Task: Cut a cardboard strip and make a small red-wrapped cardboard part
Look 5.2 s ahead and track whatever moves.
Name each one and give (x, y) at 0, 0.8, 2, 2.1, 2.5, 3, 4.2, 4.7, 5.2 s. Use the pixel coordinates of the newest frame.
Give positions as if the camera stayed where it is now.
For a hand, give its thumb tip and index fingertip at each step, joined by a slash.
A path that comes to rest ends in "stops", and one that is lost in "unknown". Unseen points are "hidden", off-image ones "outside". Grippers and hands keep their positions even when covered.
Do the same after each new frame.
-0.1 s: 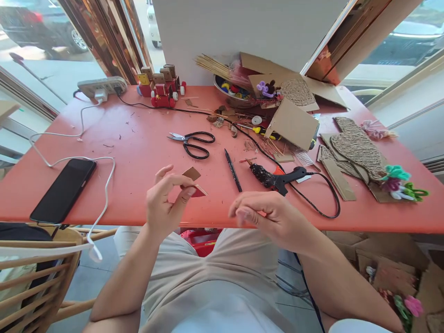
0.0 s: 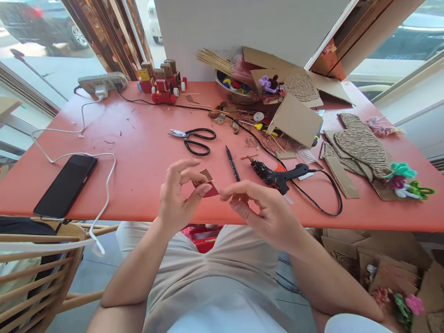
small red-wrapped cardboard strip: (207, 184) (236, 210) (196, 187) (198, 186) (201, 186) (200, 185) (205, 182) (187, 147) (166, 116)
black-handled scissors: (193, 139) (193, 139) (193, 139) (193, 139) (193, 139) (193, 139) (193, 139) (193, 139) (206, 121)
left hand: (211, 183)/(201, 166) (242, 210)/(235, 155) (188, 193)/(189, 169) (191, 191)/(191, 171) (195, 189)/(200, 175) (192, 191)/(193, 174) (212, 196)/(221, 188) (195, 147)/(190, 149) (166, 113)/(168, 112)
right hand: (227, 196)/(219, 201) (208, 155)/(204, 141) (204, 192)/(199, 177) (205, 192)/(199, 178) (205, 191)/(198, 178) (205, 190)/(199, 175) (204, 191)/(215, 190) (204, 139)/(210, 139) (203, 128)/(208, 132)

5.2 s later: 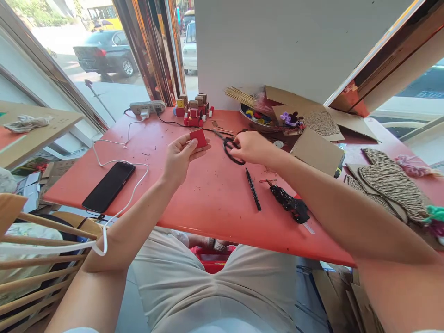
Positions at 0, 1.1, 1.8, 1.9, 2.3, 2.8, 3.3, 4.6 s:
small red-wrapped cardboard strip: (198, 139) (214, 131) stops
black-handled scissors: (230, 144) (241, 166) (241, 165) (241, 165) (240, 165) (238, 168) stops
left hand: (200, 137)/(199, 135) (225, 136)/(223, 137) (224, 135)/(223, 135) (224, 134)/(224, 137) (224, 136)/(226, 139) (221, 137)/(226, 137) (215, 138)/(221, 137) (221, 136)/(227, 137)
right hand: (226, 150)/(230, 154) (247, 176)/(242, 164) (249, 175)/(240, 164) (248, 175)/(241, 164) (247, 175)/(239, 164) (241, 175)/(234, 170) (240, 174)/(236, 171) (233, 174)/(233, 176)

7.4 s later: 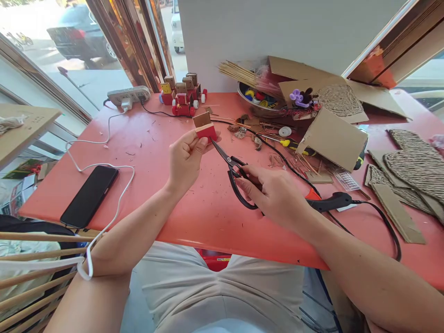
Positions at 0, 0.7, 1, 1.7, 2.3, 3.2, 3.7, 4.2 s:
small red-wrapped cardboard strip: (205, 127) (203, 128) (203, 128) (203, 128) (205, 128) (192, 122) stops
black-handled scissors: (235, 169) (233, 170) (233, 170) (234, 169) (236, 169) (225, 178) (210, 176) (210, 176)
left hand: (212, 135)/(212, 129) (215, 131)/(213, 130) (214, 131)/(212, 131) (215, 131)/(216, 134) (214, 132)/(219, 135) (193, 124)/(197, 122) (192, 123)/(194, 121) (197, 124)/(198, 125)
right hand: (230, 175)/(227, 181) (230, 176)/(229, 176) (231, 177)/(228, 174) (232, 176)/(229, 173) (232, 176)/(231, 173) (222, 184)/(222, 183) (238, 172)/(227, 169) (332, 171)/(321, 167)

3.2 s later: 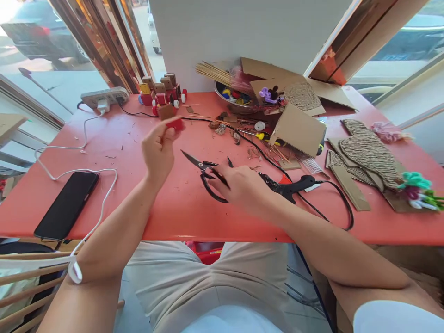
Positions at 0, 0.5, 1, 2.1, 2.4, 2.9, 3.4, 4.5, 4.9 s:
small red-wrapped cardboard strip: (172, 120) (171, 120) (172, 121) (182, 129) (184, 130) (190, 129) (186, 127) (181, 122) (185, 124)
black-handled scissors: (208, 172) (195, 172) stops
yellow and black screwdriver: (261, 136) (261, 136) (261, 136) (258, 132) (229, 149) (226, 161) (221, 162) (217, 163) (219, 165)
left hand: (173, 122)/(178, 121) (173, 122)/(175, 120) (177, 122)/(179, 123) (184, 130)/(186, 127) (191, 133)/(193, 131) (199, 134)/(200, 134) (193, 132)/(200, 131) (186, 132)/(197, 122) (191, 135)/(201, 125)
right hand: (207, 178)/(208, 178) (220, 166)/(211, 164) (300, 158)/(291, 156) (268, 135)/(266, 128) (229, 155)/(220, 145) (226, 165)/(219, 157) (214, 165)/(211, 176) (211, 163)/(207, 182) (211, 170)/(214, 182)

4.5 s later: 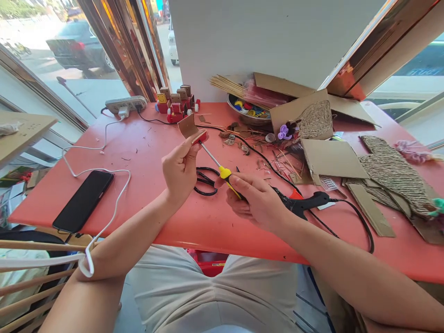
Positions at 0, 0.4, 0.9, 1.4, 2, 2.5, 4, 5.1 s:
small red-wrapped cardboard strip: (194, 131) (197, 134) (219, 148) (224, 153) (222, 150) (224, 150) (217, 152) (220, 151)
left hand: (198, 141)/(208, 132) (202, 145)/(212, 135) (228, 167)/(241, 158) (220, 161)/(234, 166) (217, 163)/(231, 166) (213, 162)/(234, 163) (211, 168)/(231, 165) (218, 172)/(239, 172)
right hand: (220, 173)/(214, 191) (219, 180)/(221, 191) (222, 173)/(233, 187) (215, 174)/(226, 187) (218, 171)/(225, 196) (210, 174)/(218, 189) (218, 181)/(227, 183) (213, 187)/(229, 201)

